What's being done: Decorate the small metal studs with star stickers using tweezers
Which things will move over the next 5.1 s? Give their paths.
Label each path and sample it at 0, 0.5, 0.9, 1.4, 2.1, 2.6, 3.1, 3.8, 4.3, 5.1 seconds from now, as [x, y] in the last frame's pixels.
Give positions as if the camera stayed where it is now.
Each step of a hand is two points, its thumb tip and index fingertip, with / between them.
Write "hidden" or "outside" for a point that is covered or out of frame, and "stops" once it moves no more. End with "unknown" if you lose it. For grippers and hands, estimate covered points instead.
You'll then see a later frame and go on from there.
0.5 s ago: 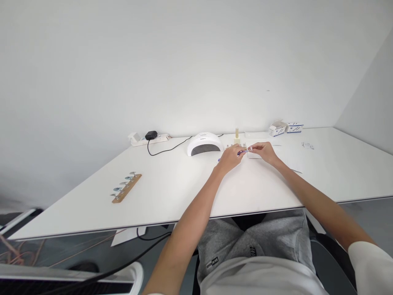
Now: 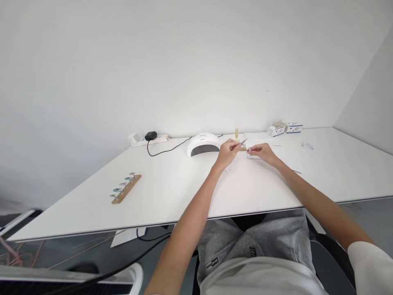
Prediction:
left hand: [241, 145]/[243, 147] [232, 134]/[227, 138] [231, 135]/[229, 139] stops

